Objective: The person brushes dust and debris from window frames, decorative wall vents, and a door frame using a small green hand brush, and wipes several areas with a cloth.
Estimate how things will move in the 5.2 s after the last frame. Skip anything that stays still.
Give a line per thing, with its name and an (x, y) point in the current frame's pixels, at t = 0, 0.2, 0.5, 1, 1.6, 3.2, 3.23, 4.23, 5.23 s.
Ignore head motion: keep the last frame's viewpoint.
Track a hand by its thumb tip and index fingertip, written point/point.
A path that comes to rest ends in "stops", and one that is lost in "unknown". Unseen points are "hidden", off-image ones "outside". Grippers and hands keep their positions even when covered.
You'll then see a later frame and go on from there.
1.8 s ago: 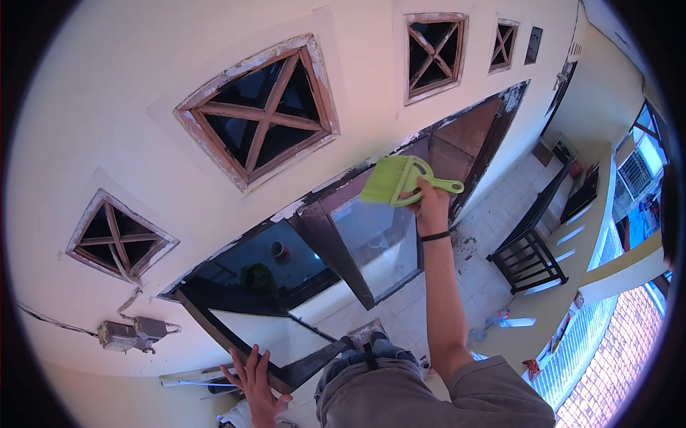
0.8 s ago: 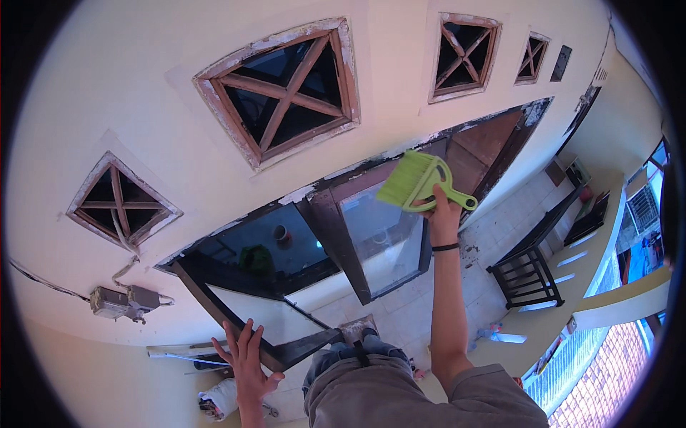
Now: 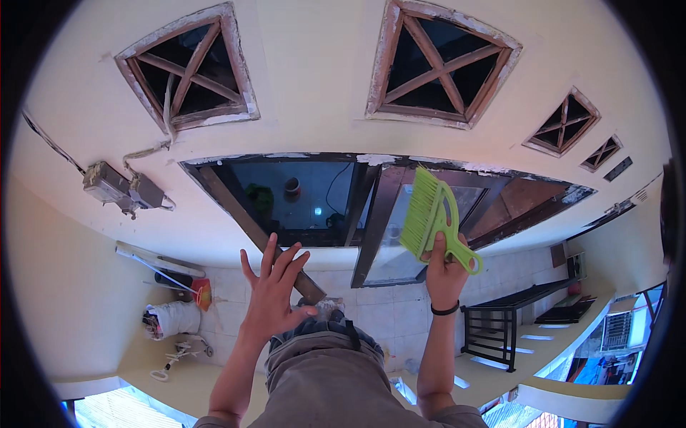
small green hand brush: (435, 219) (377, 235) (372, 228) (398, 236) (216, 212) (209, 142) (200, 161) (162, 73) (141, 161)
dark-framed glass window sash: (268, 244) (257, 242) (245, 250) (244, 245) (275, 232) (280, 229) stops
left hand: (323, 310)/(304, 255) (312, 321)/(299, 265) (294, 337)/(289, 284) (312, 326)/(300, 272) (308, 300)/(284, 260) (265, 335)/(255, 338) (266, 337)/(256, 339) (271, 338)/(264, 341) (273, 341)/(270, 348)
right hand: (438, 235)/(443, 221) (381, 248)/(380, 231) (377, 236)/(381, 217) (403, 243)/(404, 247) (223, 211)/(226, 200) (214, 148)/(227, 158) (208, 155)/(220, 162) (162, 109)/(163, 100) (149, 138)/(136, 117)

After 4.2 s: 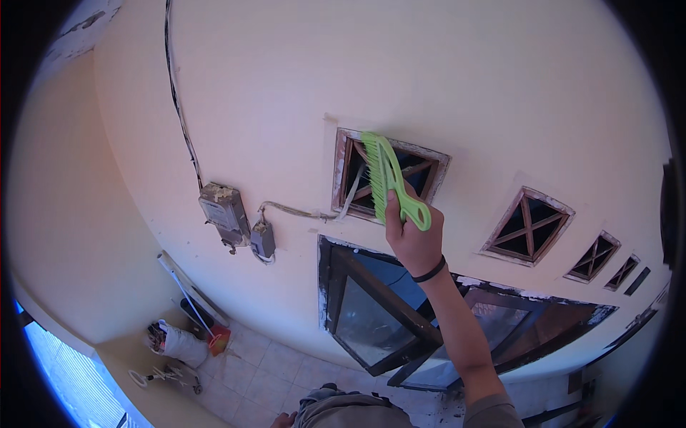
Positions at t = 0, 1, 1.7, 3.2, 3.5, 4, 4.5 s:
small green hand brush: (388, 180) (345, 232) (427, 212) (445, 265) (444, 262) (402, 291) (378, 257)
left hand: (298, 407)/(285, 408) (299, 410)/(289, 415) (301, 393)/(290, 398) (296, 383)/(287, 383) stops
right hand: (382, 206)/(379, 199) (361, 220)/(355, 198) (446, 242)/(448, 200) (442, 269)/(444, 253) (445, 268)/(447, 252) (424, 287)/(423, 276) (390, 265)/(391, 256)

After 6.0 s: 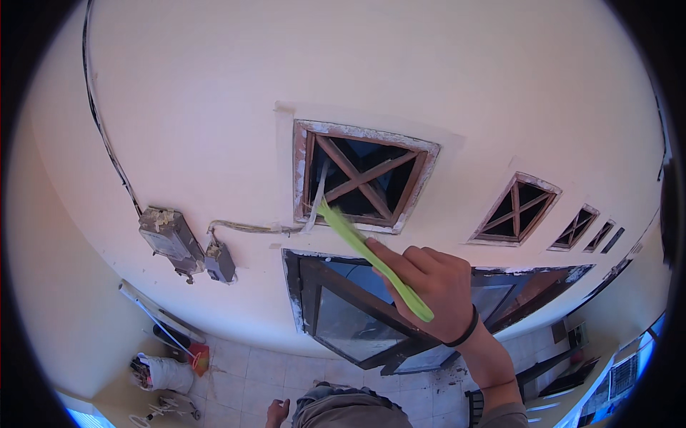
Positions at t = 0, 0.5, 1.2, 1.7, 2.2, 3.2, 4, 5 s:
small green hand brush: (364, 251) (347, 263) (388, 217) (389, 212) (357, 219) (360, 265) (342, 297) (359, 253)
left hand: (290, 398)/(282, 401) (292, 397)/(284, 399) (286, 392)/(279, 396) (288, 396)/(281, 399) (288, 400)/(282, 404) (284, 375)/(280, 376) (282, 344)/(275, 338) (271, 396)/(262, 394)
right hand: (389, 279)/(374, 243) (386, 272)/(375, 236) (410, 257)/(409, 216) (390, 258)/(383, 223) (384, 259)/(378, 218) (374, 261)/(382, 266) (368, 289)/(366, 295) (360, 250)/(359, 248)

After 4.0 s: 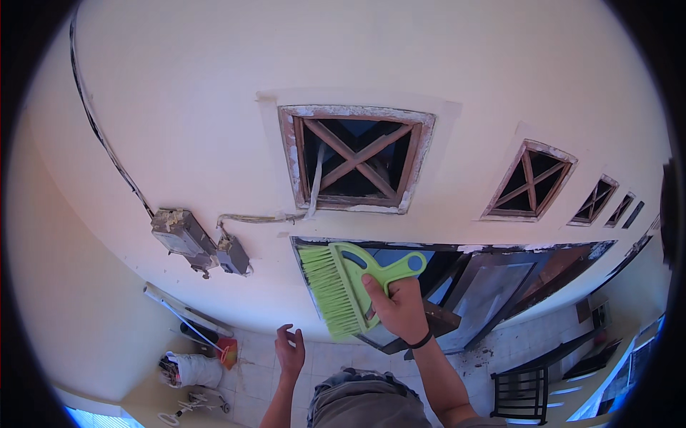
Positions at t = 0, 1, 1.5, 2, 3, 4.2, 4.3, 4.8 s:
small green hand brush: (348, 284) (358, 237) (375, 222) (365, 201) (420, 234) (384, 241) (370, 219) (348, 210)
left hand: (298, 333)/(291, 327) (292, 386)/(284, 384) (298, 396)/(290, 396) (297, 391)/(290, 391) (292, 385)/(286, 386) (300, 394)/(293, 395) (300, 392)/(293, 393) (298, 388)/(291, 389)
right hand: (374, 274)/(374, 281) (359, 234)/(359, 232) (378, 219)/(378, 234) (368, 197)/(380, 221) (421, 226)/(427, 231) (399, 261)/(392, 232) (390, 249)/(380, 219) (368, 238)/(358, 213)

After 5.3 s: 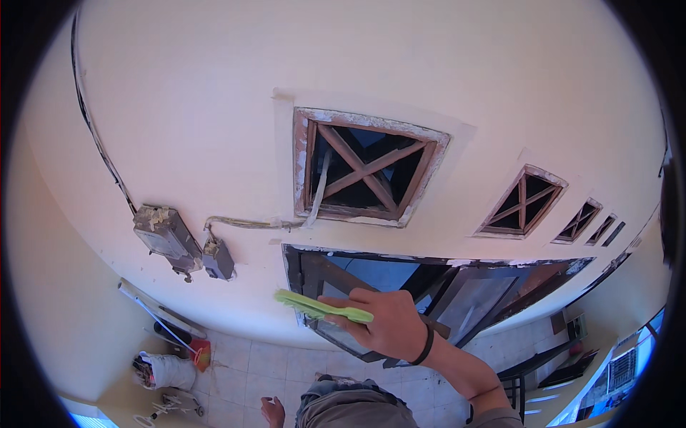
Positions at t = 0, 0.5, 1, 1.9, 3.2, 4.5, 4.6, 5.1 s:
small green hand brush: (318, 307) (380, 246) (363, 276) (360, 283) (343, 268) (428, 272) (383, 273) (404, 271)
right hand: (358, 312)/(336, 283) (386, 289)/(379, 256) (383, 307)/(378, 276) (393, 304)/(383, 279) (372, 289)/(358, 269) (442, 300)/(440, 274) (404, 295)/(396, 272) (412, 298)/(410, 268)

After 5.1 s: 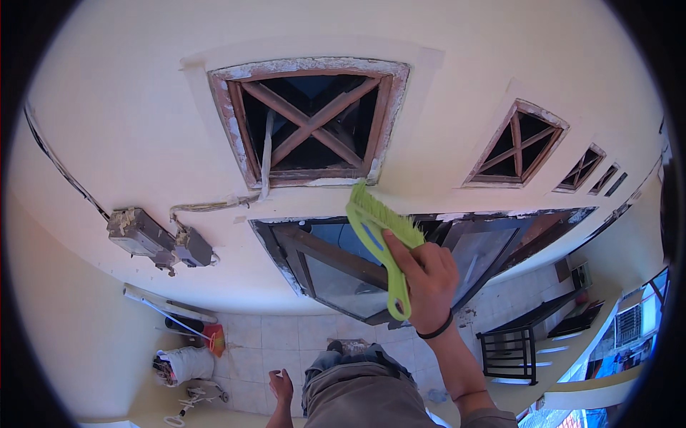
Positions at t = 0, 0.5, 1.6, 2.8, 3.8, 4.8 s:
small green hand brush: (382, 236) (280, 256) (279, 252) (314, 225) (376, 225) (539, 195)
left hand: (285, 371)/(278, 372) (281, 375)/(276, 377) (275, 303)/(266, 299) (270, 361)/(263, 360) (328, 241)/(303, 206) (355, 223)/(326, 191)
right hand: (395, 266)/(387, 234) (318, 275)/(305, 246) (327, 269)/(295, 247) (354, 263)/(327, 239) (419, 240)/(406, 212) (539, 228)/(545, 214)

